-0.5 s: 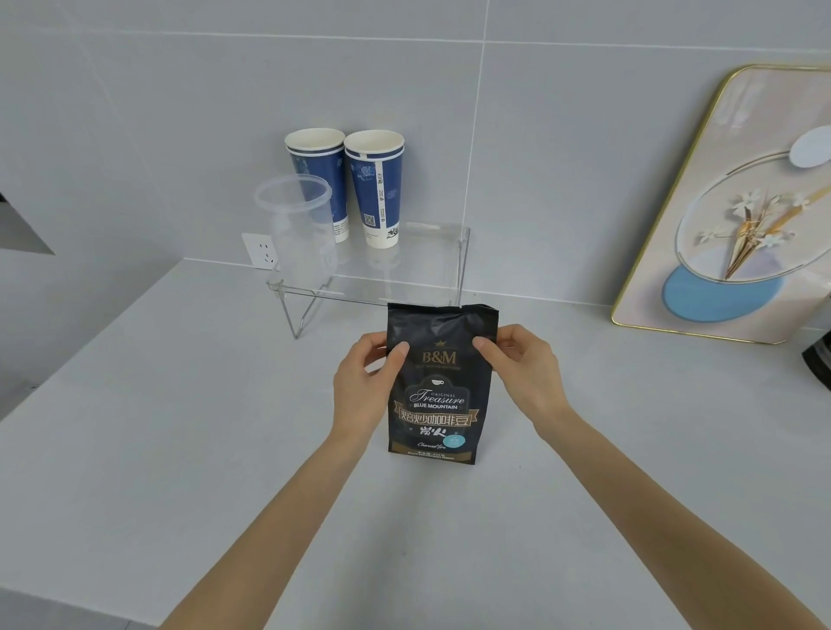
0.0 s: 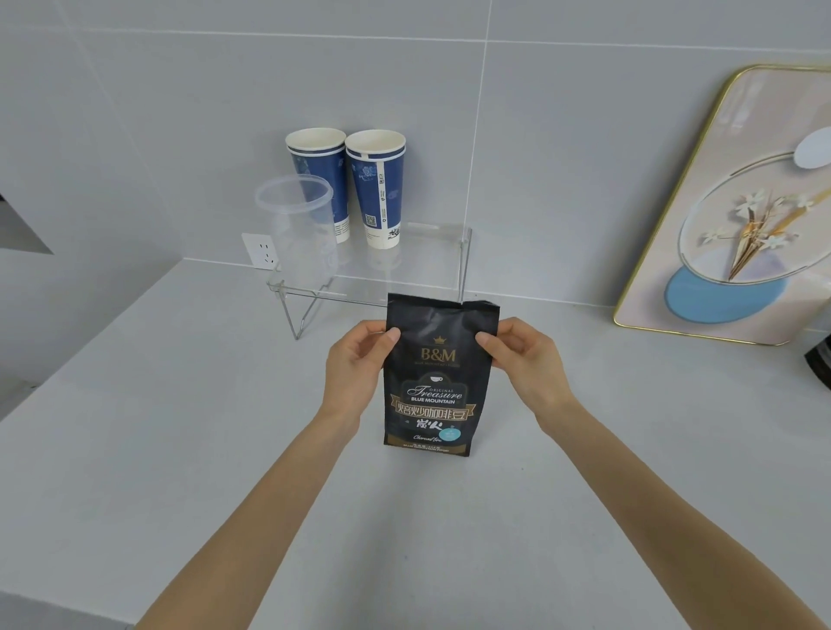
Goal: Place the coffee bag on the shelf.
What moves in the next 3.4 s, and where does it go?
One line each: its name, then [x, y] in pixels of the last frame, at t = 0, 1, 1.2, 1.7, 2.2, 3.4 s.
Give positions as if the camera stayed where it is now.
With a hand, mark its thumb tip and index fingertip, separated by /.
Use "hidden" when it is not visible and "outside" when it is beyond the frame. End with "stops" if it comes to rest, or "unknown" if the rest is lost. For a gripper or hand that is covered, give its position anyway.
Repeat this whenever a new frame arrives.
black coffee bag: [436, 378] [436, 347] [435, 293] [429, 177] [429, 179] [438, 183]
left hand: [394, 327]/[399, 327] [391, 340]/[394, 335] [389, 284]/[392, 278] [383, 175]/[384, 164] [387, 181]/[383, 172] [421, 228]/[396, 194]
right hand: [477, 334]/[479, 339] [478, 334]/[477, 336] [479, 280]/[478, 281] [476, 176]/[472, 170] [466, 179]/[466, 174] [455, 202]/[472, 186]

